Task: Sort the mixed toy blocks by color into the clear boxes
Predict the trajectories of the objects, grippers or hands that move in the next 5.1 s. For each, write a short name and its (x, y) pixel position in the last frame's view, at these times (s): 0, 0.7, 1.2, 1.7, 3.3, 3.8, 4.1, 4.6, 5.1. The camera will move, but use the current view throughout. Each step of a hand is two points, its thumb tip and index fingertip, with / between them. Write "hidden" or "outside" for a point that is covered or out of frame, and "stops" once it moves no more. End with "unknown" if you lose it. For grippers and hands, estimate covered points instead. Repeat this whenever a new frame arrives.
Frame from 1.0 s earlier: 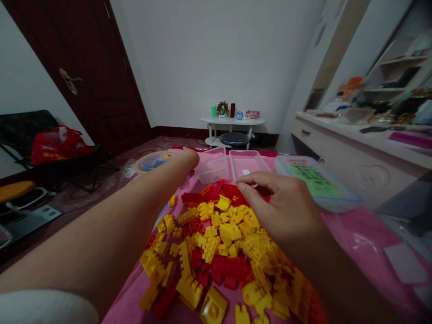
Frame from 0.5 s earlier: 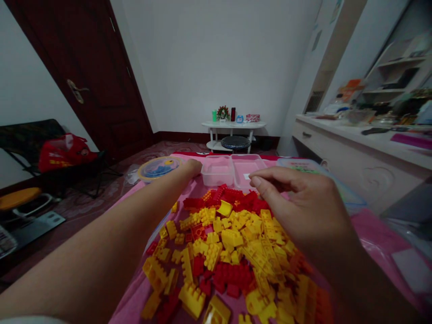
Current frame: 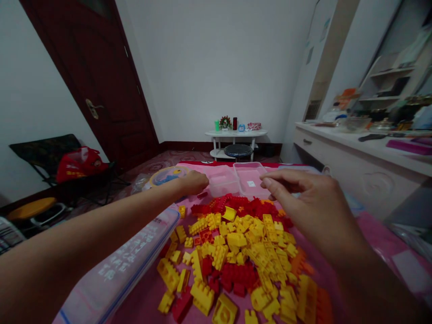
round clear container: (169, 182) (169, 182) (169, 182) (169, 182) hidden (238, 196) (274, 202) (241, 202) hidden
round yellow-rimmed lid: (167, 176) (167, 176) (163, 178) (157, 180) (91, 269) stops
left hand: (203, 189)/(203, 189) (205, 196)/(202, 195) (193, 189)/(194, 181) (179, 180)/(187, 172) unknown
right hand: (269, 181)/(260, 180) (264, 188)/(256, 191) (262, 189)/(254, 192) (259, 192)/(251, 193) (241, 200)/(238, 193) (262, 189)/(257, 181) (277, 193)/(284, 165) (264, 208)/(250, 175) (262, 194)/(276, 143)

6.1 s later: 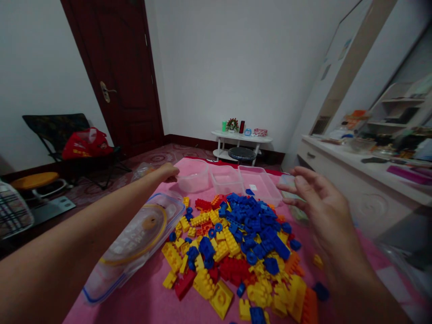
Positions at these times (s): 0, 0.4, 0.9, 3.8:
blue-rimmed rectangular lid: (320, 199) (320, 199) (320, 199) (300, 181)
left hand: (183, 171)/(179, 175) (218, 180)/(219, 167) (205, 183)/(210, 184) (204, 194)/(211, 188)
right hand: (296, 174)/(294, 169) (284, 177)/(280, 174) (245, 187)/(246, 184) (313, 170)/(321, 160)

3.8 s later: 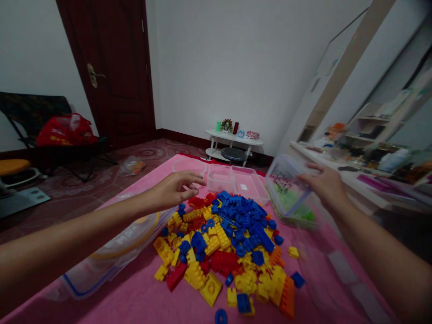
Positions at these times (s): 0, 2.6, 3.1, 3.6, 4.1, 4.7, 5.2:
large clear rectangular box: (294, 203) hidden (312, 194) (282, 199) (240, 194) (245, 180) (280, 161)
blue-rimmed rectangular lid: (287, 184) (110, 225) stops
pile of colorful toy blocks: (226, 243) (226, 243) (231, 246) (227, 258) (223, 249) stops
left hand: (200, 192)/(207, 186) (246, 231)/(251, 203) (244, 240)/(247, 219) (234, 217)/(228, 196) (235, 213)/(216, 181) (233, 211)/(215, 182) (231, 212)/(217, 185)

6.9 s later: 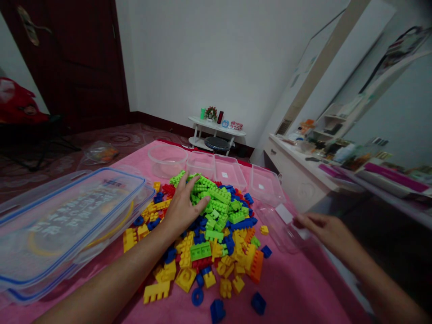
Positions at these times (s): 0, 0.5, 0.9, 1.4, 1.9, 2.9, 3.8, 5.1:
pile of colorful toy blocks: (201, 232) (201, 232) (201, 232) (201, 232) (203, 235) (203, 230) (207, 222) (203, 227)
left hand: (206, 197)/(200, 177) (206, 196)/(200, 178) (206, 196)/(200, 179) (205, 189)/(203, 174) (217, 198)/(217, 177) (145, 320)/(174, 225) (197, 258)/(205, 203) (199, 199)/(183, 188)

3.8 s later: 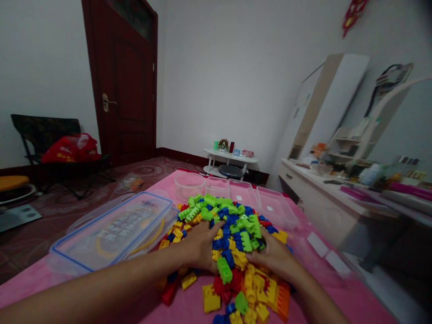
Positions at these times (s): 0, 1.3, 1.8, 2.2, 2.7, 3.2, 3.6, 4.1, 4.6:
pile of colorful toy blocks: (226, 243) (222, 251) (221, 250) (221, 251) (224, 251) (230, 259) (229, 255) (223, 253) (225, 248)
left hand: (219, 279)/(223, 223) (218, 219)/(203, 210) (211, 227)/(206, 211) (218, 229)/(215, 212) (227, 230)/(235, 217) (166, 305)/(208, 233) (188, 312)/(218, 238) (219, 240)/(225, 200) (174, 241)/(188, 211)
right hand: (245, 251)/(246, 227) (250, 214)/(255, 223) (243, 223)/(244, 218) (236, 222)/(233, 213) (239, 216)/(238, 202) (283, 321)/(274, 256) (252, 294)/(259, 245) (241, 235)/(246, 205) outside

